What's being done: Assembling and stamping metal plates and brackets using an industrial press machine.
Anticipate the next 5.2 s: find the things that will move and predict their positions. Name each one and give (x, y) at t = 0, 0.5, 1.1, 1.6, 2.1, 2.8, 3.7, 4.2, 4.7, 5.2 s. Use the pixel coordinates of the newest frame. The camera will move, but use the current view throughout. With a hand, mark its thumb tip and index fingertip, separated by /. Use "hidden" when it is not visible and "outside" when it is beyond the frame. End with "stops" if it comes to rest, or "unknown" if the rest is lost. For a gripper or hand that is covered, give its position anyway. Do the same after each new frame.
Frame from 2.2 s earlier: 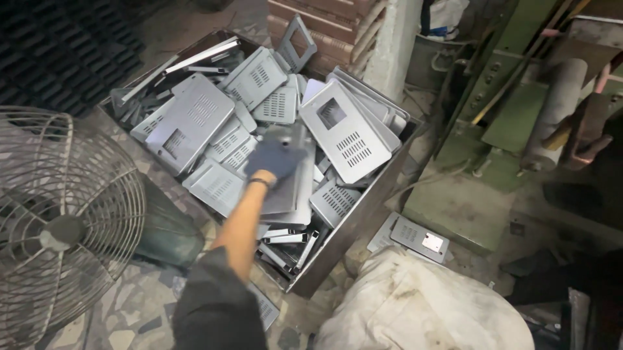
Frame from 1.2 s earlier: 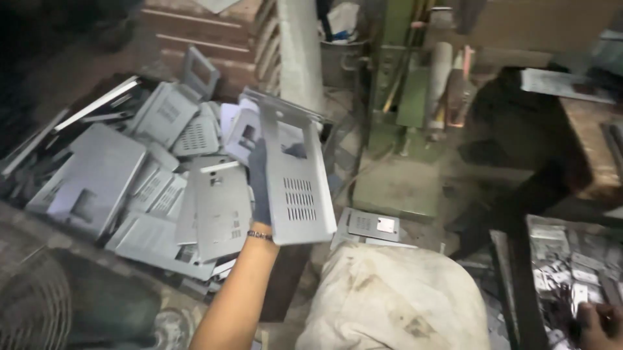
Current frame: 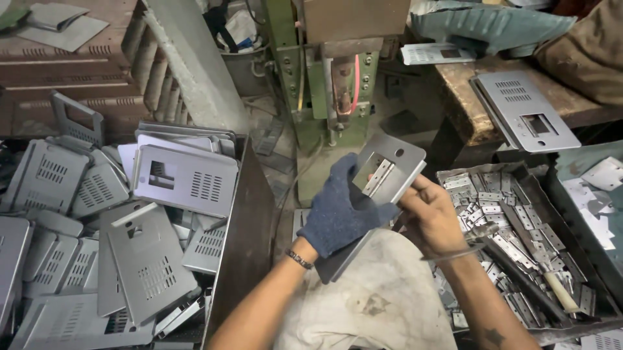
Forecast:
gray vented metal panel: (368, 202) (358, 169) (335, 163) (332, 153) (332, 161) (327, 155) (316, 96) (314, 85) (313, 87) (318, 87)
small metal hinge: (378, 178) (385, 166) (371, 173) (369, 168) (370, 171) (366, 164) (353, 102) (347, 83) (347, 84) hidden
left hand: (388, 211)/(349, 157) (382, 216)/(376, 181) (340, 190)/(342, 172) (337, 190)/(342, 173) (332, 183)/(333, 162) (329, 181)/(326, 161) (316, 113)/(319, 109) (311, 92)/(311, 91) (311, 91)/(308, 88) (286, 102)/(282, 92)
right hand: (400, 191)/(390, 172) (409, 181)/(400, 178) (392, 181)/(380, 177) (403, 181)/(398, 175) (405, 184)/(400, 176) (405, 175)/(399, 169) (387, 103)/(387, 108) (378, 81)/(377, 85) (377, 82)/(375, 85) (391, 82)/(386, 86)

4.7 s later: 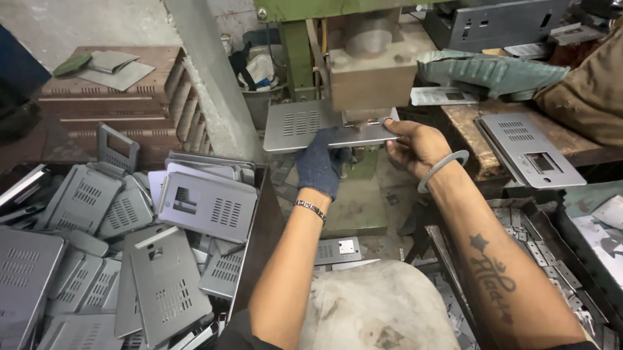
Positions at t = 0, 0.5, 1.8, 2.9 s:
left hand: (329, 130)/(326, 127) (307, 139)/(302, 130) (309, 135)/(305, 128) (289, 134)/(288, 123)
right hand: (389, 123)/(388, 125) (402, 124)/(398, 126) (409, 126)/(406, 129) (399, 128)/(394, 136)

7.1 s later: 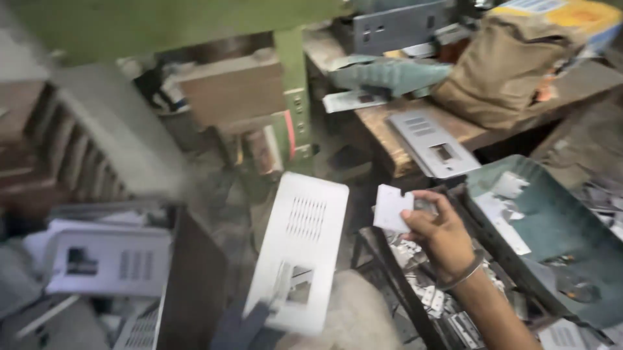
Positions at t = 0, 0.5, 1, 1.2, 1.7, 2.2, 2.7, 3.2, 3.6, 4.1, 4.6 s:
gray vented metal panel: (298, 251) (310, 218) (313, 225) (312, 223) (311, 223) (312, 222) (314, 223) (315, 224) (314, 227) (310, 220) (313, 184)
small metal hinge: (281, 284) (299, 248) (298, 250) (296, 250) (295, 248) (295, 248) (295, 247) (297, 246) (295, 249) (293, 243) (297, 204)
small square metal cover plate: (393, 208) (320, 249) (317, 254) (315, 252) (314, 252) (314, 251) (314, 250) (315, 252) (314, 253) (312, 247) (317, 208)
left hand: (264, 318)/(268, 297) (296, 272)/(295, 252) (293, 274)/(294, 251) (290, 275)/(291, 253) (288, 272)/(291, 253) (288, 271)/(291, 253) (287, 270)/(292, 253) (288, 270)/(293, 253) (289, 272)/(292, 255) (289, 265)/(290, 250) (290, 229)/(295, 217)
right hand: (408, 216)/(413, 196) (330, 249)/(337, 228) (336, 233)/(341, 217) (338, 234)/(342, 219) (336, 231)/(343, 218) (337, 231)/(343, 217) (337, 233)/(344, 218) (339, 235)/(346, 219) (335, 237)/(343, 221) (334, 228)/(341, 213) (341, 186)/(347, 174)

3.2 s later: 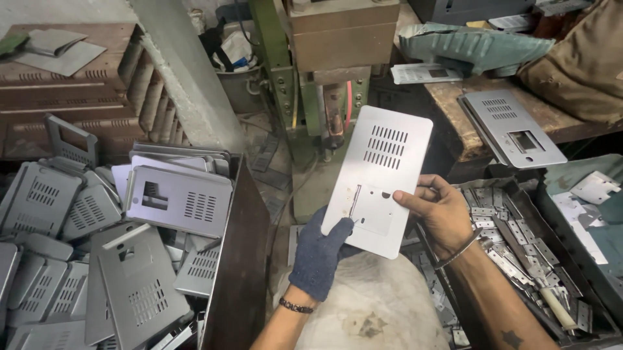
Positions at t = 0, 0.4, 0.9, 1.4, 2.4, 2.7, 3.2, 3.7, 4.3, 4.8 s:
gray vented metal panel: (378, 182) (375, 184) (373, 177) (388, 137) (343, 110) (342, 110) (342, 115) (341, 112) (339, 112) (340, 104)
small metal hinge: (355, 201) (353, 204) (351, 197) (367, 156) (326, 118) (325, 118) (323, 116) (326, 116) (321, 114) (324, 110)
small square metal cover plate: (374, 209) (372, 211) (371, 204) (387, 163) (347, 117) (347, 117) (347, 117) (348, 115) (344, 111) (345, 107)
left hand: (347, 221)/(352, 207) (347, 224)/(348, 209) (348, 217)/(348, 203) (362, 177)/(364, 169) (328, 131)/(333, 127) (330, 131)/(334, 126) (327, 129)/(332, 128) (316, 144)/(324, 140) (314, 129)/(320, 128) (316, 130)/(319, 129)
right hand: (400, 196)/(408, 182) (396, 198)/(404, 184) (397, 188)/(404, 175) (417, 143)/(421, 133) (362, 98)/(372, 96) (362, 96)/(374, 97) (367, 96)/(374, 95) (362, 96)/(367, 94) (367, 89)/(372, 89) (361, 91)/(371, 96)

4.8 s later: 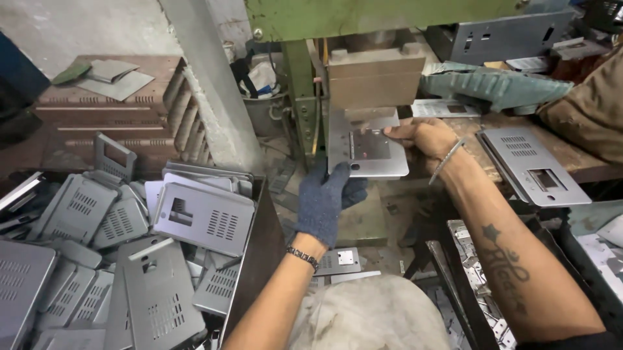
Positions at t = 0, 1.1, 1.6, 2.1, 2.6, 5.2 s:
gray vented metal panel: (367, 142) (365, 145) (422, 171) (443, 196) (455, 205) hidden
small metal hinge: (351, 146) (350, 144) (398, 197) (412, 221) (421, 215) hidden
small square metal cover plate: (372, 145) (370, 143) (419, 206) (433, 233) (439, 227) hidden
gray vented metal panel: (162, 296) (162, 296) (162, 296) (162, 296) (162, 296) (1, 297)
left hand: (344, 165)/(347, 164) (341, 160)/(345, 156) (377, 227)/(376, 201) (401, 256)/(403, 221) (420, 231)/(420, 214) (64, 295)/(33, 294)
right hand: (386, 130)/(396, 136) (391, 125)/(400, 131) (451, 194)/(449, 183) (466, 233)/(468, 215) (482, 230)/(479, 221) unknown

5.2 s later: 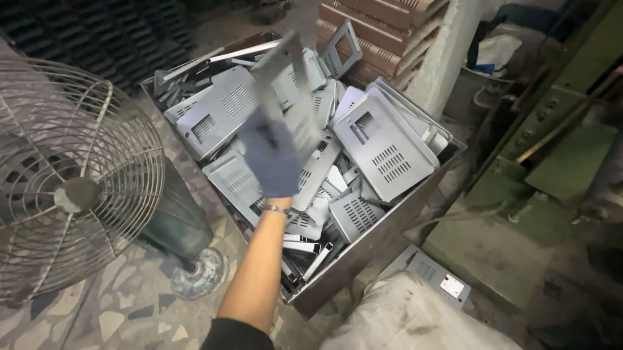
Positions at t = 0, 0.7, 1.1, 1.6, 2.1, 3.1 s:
gray vented metal panel: (289, 97) (366, 171) (562, 258) (575, 269) (579, 310) (575, 297)
small metal hinge: hidden hidden hidden hidden outside (599, 293)
left hand: (290, 131)/(274, 117) (378, 135)/(406, 140) (546, 195)/(545, 202) (555, 202)/(533, 210) (573, 239)/(543, 256) (579, 244)/(550, 254)

